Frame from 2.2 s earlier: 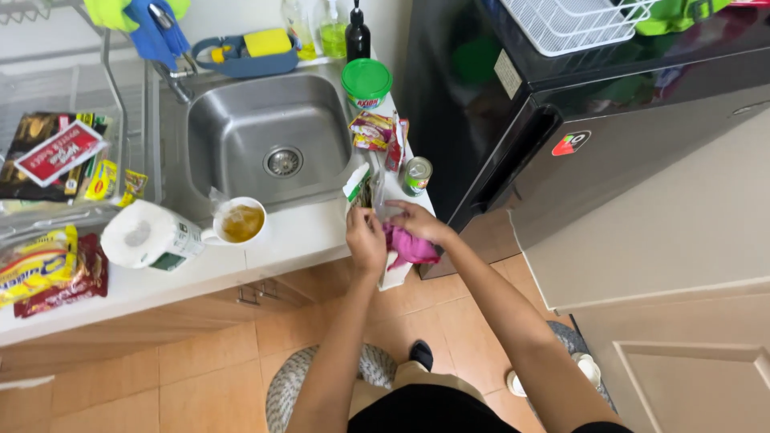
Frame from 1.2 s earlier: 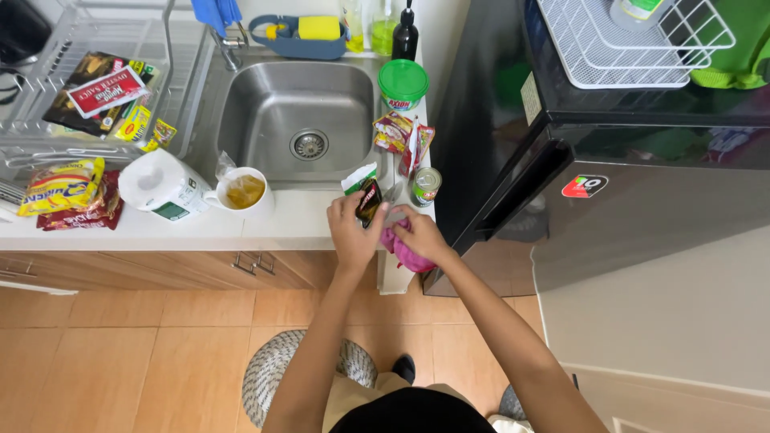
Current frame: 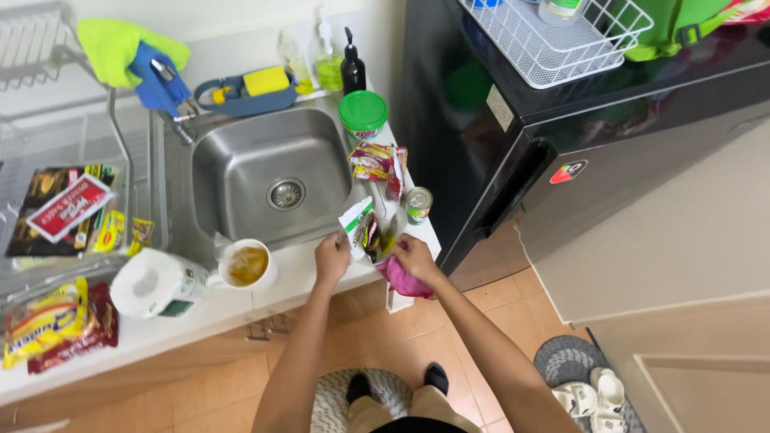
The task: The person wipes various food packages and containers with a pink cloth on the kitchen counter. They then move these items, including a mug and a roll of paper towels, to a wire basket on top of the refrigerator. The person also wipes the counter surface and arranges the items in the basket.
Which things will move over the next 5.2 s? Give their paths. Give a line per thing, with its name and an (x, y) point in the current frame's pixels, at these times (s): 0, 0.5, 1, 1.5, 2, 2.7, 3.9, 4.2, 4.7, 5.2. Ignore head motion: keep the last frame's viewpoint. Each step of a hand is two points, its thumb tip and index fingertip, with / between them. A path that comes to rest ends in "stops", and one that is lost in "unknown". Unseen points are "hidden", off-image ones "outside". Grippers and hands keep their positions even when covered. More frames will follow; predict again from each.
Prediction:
pink cloth: (405, 278) (422, 256) (465, 224) (584, 76) (568, 57) (552, 60) (560, 59) (562, 57) (552, 52) (563, 31)
clear plastic tub of packets: (371, 236) (379, 209) (429, 161) outside outside outside (471, 10) (475, 11) (494, 4) (496, 4)
white wire basket with bottles: (555, 35) (555, 35) (555, 35) (555, 35) (555, 35) (555, 35) outside outside outside outside
left hand: (347, 241)/(347, 238) (351, 200)/(349, 205) (400, 170)/(393, 145) (518, 58)/(492, 25) (515, 58)/(500, 30) (469, 7)/outside (431, 29)/(438, 28) (432, 22)/(444, 13) (452, 16)/(456, 7) (411, 24)/(408, 26)
right hand: (392, 247)/(395, 245) (411, 213)/(411, 214) (469, 175)/(469, 183) (610, 1)/(609, 35) outside/(586, 6) outside/(556, 17) (555, 13)/(555, 17) (562, 15)/(564, 15) (531, 4)/(545, 9) outside

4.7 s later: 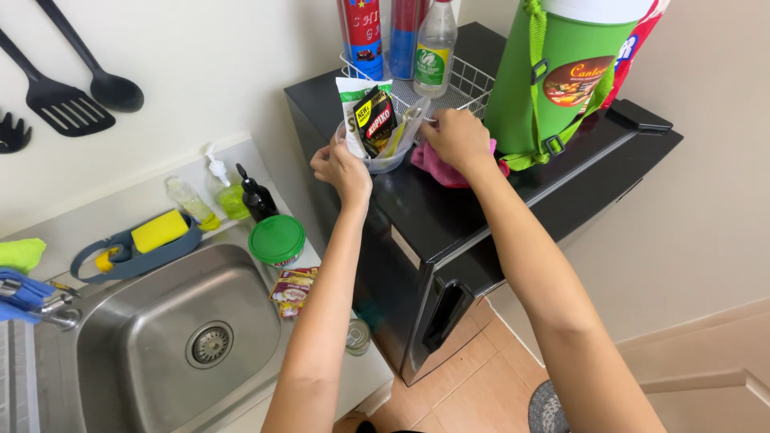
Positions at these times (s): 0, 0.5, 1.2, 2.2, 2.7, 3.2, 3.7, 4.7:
pink cloth: (451, 165) (454, 157) (371, 363) outside outside outside outside outside
green tin can: (356, 337) (356, 337) (352, 324) (297, 402) (288, 425) (276, 420) (274, 411) (280, 402)
white wire basket with bottles: (423, 87) (443, 113) stops
left hand: (342, 143)/(345, 129) (298, 166)/(298, 160) (334, 372)/(322, 354) outside/(269, 431) outside outside outside outside
right hand: (416, 127)/(432, 125) (436, 113)/(457, 101) (358, 344)/(362, 334) (303, 423)/(297, 404) outside outside outside outside

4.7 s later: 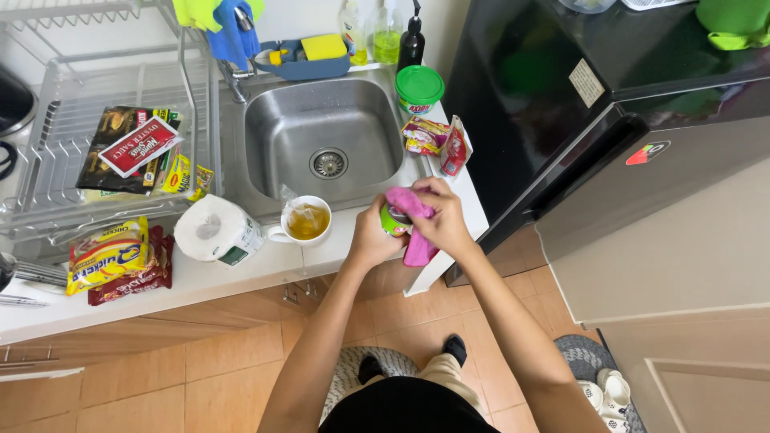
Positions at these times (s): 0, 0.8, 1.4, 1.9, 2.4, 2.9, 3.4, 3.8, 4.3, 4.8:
pink cloth: (415, 224) (423, 238) (417, 226) (415, 234) (427, 219) (417, 249) (560, 176) (642, 106) (704, 72) (498, 149)
green tin can: (395, 218) (400, 213) (396, 223) (391, 217) (389, 212) (405, 210) (521, 122) (620, 37) (632, 18) (633, 22)
left hand: (415, 232)/(398, 204) (422, 220)/(400, 199) (417, 220)/(403, 201) (417, 220)/(395, 203) (413, 214)/(400, 199) (429, 218)/(398, 193) (548, 127)/(524, 109) (645, 49)/(608, 22) (654, 36)/outside (471, 165)/(467, 138)
right hand: (409, 216)/(403, 202) (424, 231)/(414, 208) (407, 219)/(401, 197) (410, 229)/(402, 208) (453, 194)/(439, 195) (425, 195)/(409, 212) (573, 141)/(569, 141) (656, 55)/(692, 20) (737, 32)/outside (501, 132)/(514, 105)

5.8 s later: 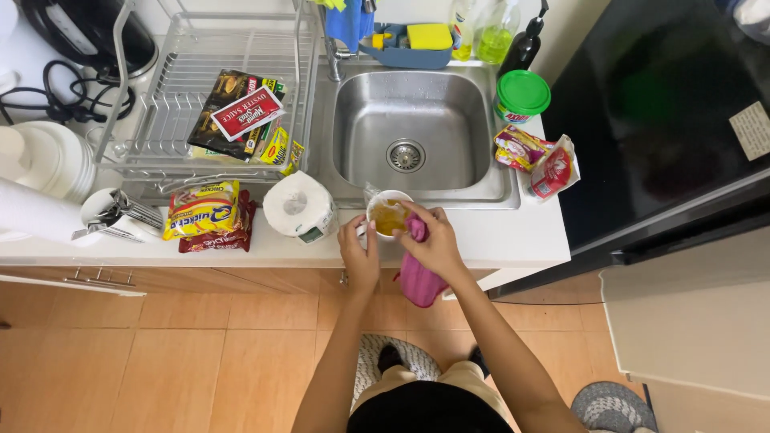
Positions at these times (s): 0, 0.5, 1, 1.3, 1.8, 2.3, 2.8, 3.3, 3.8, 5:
pink cloth: (421, 267) (430, 264) (456, 269) (442, 285) (652, 272) outside outside outside outside (412, 219)
white mug: (389, 216) (393, 220) (430, 235) (442, 233) (570, 194) (722, 101) outside outside outside outside
left hand: (371, 226)/(364, 216) (366, 223)/(361, 221) (397, 229)/(380, 222) (414, 217)/(398, 212) (534, 163)/(522, 160) (687, 55)/(667, 60) outside/(746, 29) outside outside (333, 221)/(263, 212)
right hand: (400, 236)/(403, 198) (432, 235)/(436, 211) (446, 201)/(427, 203) (452, 218)/(435, 215) (637, 224)/(660, 218) outside outside outside outside (386, 199)/(397, 180)

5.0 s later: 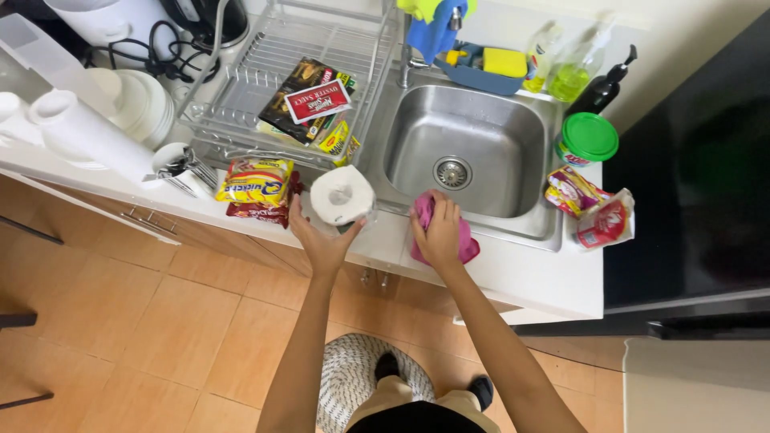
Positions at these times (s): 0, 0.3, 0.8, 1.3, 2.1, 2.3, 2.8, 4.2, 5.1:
pink cloth: (438, 235) (433, 226) (451, 244) stops
wrapped paper towel roll: (342, 200) (341, 199) (424, 205) (671, 244) outside outside outside outside outside
left hand: (360, 218)/(297, 196) (365, 223)/(310, 184) (433, 229)/(392, 181) (659, 295)/(627, 184) outside outside outside outside outside
right hand: (416, 209)/(432, 193) (418, 230)/(420, 210) (471, 225)/(472, 207) (640, 283)/(752, 225) outside outside outside outside outside

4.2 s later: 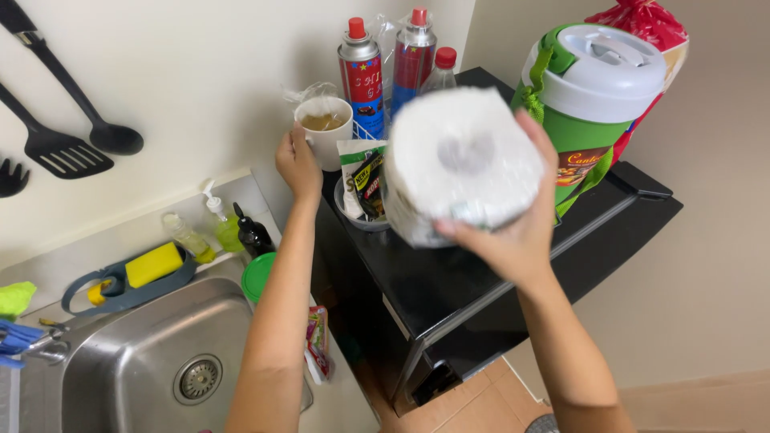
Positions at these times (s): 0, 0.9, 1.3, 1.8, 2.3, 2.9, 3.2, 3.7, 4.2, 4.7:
white mug: (325, 131) (324, 130) (322, 129) (322, 128) (323, 126) (321, 126) (323, 126) (338, 115) (370, 108) (371, 112)
wrapped paper towel roll: (461, 166) (443, 116) (434, 116) (428, 122) (426, 135) (428, 119) stops
white wire basket with bottles: (375, 130) (375, 130) (375, 130) (375, 130) (375, 130) (419, 155) (421, 149) (432, 126) (441, 120) (437, 117)
left hand: (295, 125)/(311, 142) (302, 141)/(307, 149) (303, 144)/(312, 156) (307, 144)/(311, 163) (309, 144)/(312, 160) (308, 143)/(314, 155) (308, 142)/(315, 151) (320, 131)/(327, 150) (350, 119)/(354, 138) (285, 144)/(313, 147)
right hand: (439, 230)/(519, 125) (420, 109)/(481, 69) (416, 116)/(479, 75) (420, 134)/(462, 101) (427, 151)/(453, 133) (400, 167)/(420, 169) (413, 160)/(413, 150) (443, 135)/(443, 130) (450, 137)/(452, 132) (447, 195)/(445, 161)

